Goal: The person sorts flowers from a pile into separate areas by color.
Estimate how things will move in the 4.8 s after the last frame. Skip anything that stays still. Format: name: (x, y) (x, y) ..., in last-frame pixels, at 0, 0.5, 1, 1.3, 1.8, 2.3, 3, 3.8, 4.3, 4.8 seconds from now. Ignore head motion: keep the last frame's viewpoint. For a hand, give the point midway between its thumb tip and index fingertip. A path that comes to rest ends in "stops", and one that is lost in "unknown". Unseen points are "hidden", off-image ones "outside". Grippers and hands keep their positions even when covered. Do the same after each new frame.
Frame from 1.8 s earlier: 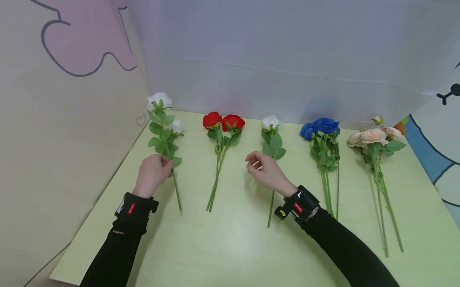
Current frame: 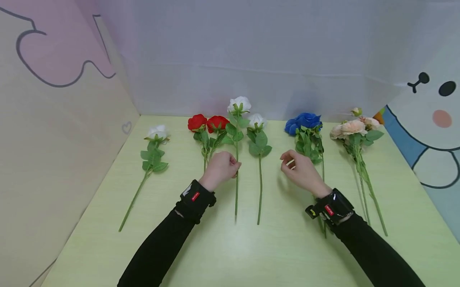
white rose: (237, 151) (247, 157) (246, 160) (247, 158) (257, 151) (260, 159) (257, 161) stops
left hand: (239, 167) (248, 173) (247, 178) (247, 177) (253, 170) (252, 178) (253, 182) (249, 176) (237, 170) (222, 168)
right hand: (281, 162) (280, 164) (269, 175) (265, 178) (264, 178) (263, 179) (259, 173) (262, 171) (257, 164) (245, 162)

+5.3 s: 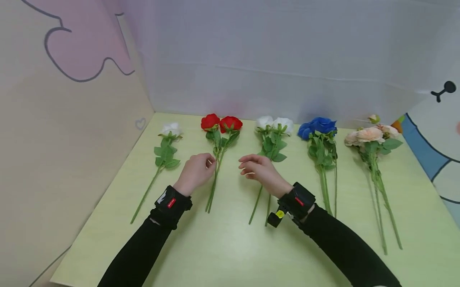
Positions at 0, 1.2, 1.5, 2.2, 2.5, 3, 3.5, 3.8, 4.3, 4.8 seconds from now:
white rose: (160, 168) (160, 168) (160, 168) (160, 169) (165, 169) (171, 168) (173, 169) (174, 167) (183, 160) (204, 151)
left hand: (215, 164) (154, 168) (153, 173) (156, 179) (163, 176) (172, 180) (174, 179) (174, 177) (183, 172) (204, 164)
right hand: (240, 162) (198, 163) (193, 169) (190, 175) (192, 174) (197, 173) (201, 173) (204, 173) (213, 171) (235, 167)

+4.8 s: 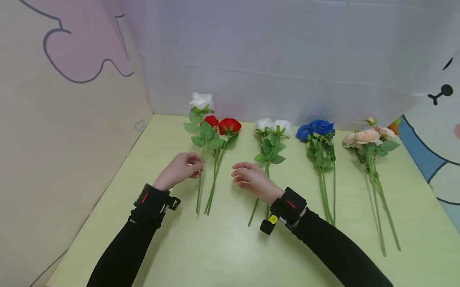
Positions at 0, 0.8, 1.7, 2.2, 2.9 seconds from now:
white rose: (203, 152) (246, 154) (270, 163) stops
left hand: (204, 166) (245, 169) (270, 175) (269, 179) (266, 174)
right hand: (234, 169) (273, 167) (288, 168) stops

